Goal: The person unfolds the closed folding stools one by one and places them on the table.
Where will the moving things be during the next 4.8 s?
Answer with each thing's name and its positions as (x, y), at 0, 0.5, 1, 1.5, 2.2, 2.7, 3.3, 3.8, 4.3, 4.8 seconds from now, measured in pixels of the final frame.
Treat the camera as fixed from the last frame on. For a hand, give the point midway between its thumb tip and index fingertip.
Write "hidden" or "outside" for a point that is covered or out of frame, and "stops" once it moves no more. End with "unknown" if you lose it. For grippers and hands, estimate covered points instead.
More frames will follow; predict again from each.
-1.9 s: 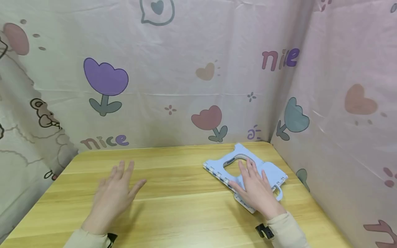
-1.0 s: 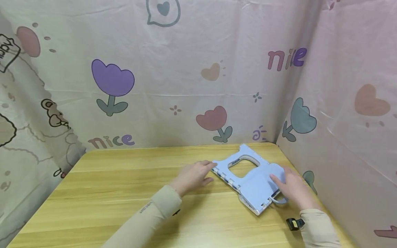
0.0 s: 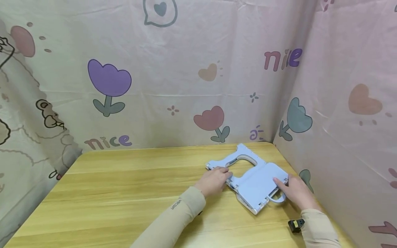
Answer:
light blue and white folding stool: (249, 177) (243, 177) (233, 179) (224, 180) (210, 183) (203, 187) (199, 189) stops
left hand: (227, 180) (221, 182) (211, 184) (202, 186) (188, 192) (181, 198) (176, 203) (175, 204) (176, 207) (178, 210)
right hand: (280, 179) (274, 178) (264, 177) (254, 177) (239, 176) (233, 176) (227, 175) stops

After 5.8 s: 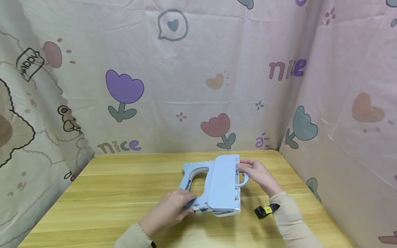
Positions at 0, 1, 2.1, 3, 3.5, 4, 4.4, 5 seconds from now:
light blue and white folding stool: (212, 185) (212, 176) stops
left hand: (191, 209) (196, 203) (201, 202) (205, 202) stops
right hand: (235, 164) (237, 145) (230, 143) (221, 144) (216, 147) (216, 155) (214, 180) (206, 198)

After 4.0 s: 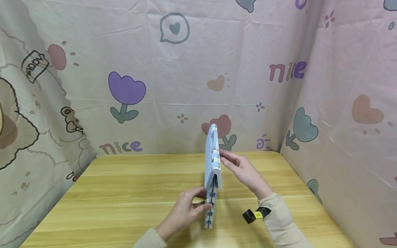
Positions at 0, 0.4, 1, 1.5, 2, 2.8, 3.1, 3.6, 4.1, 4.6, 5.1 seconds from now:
left hand: (210, 202) (209, 202) (209, 203) (208, 204) (205, 204) (195, 206) (193, 208) (192, 210) (185, 200) (180, 166) (196, 159)
right hand: (216, 156) (215, 180) (207, 198) (207, 201) (214, 201) (219, 202) (222, 203) (223, 205) (229, 192) (229, 164) (216, 159)

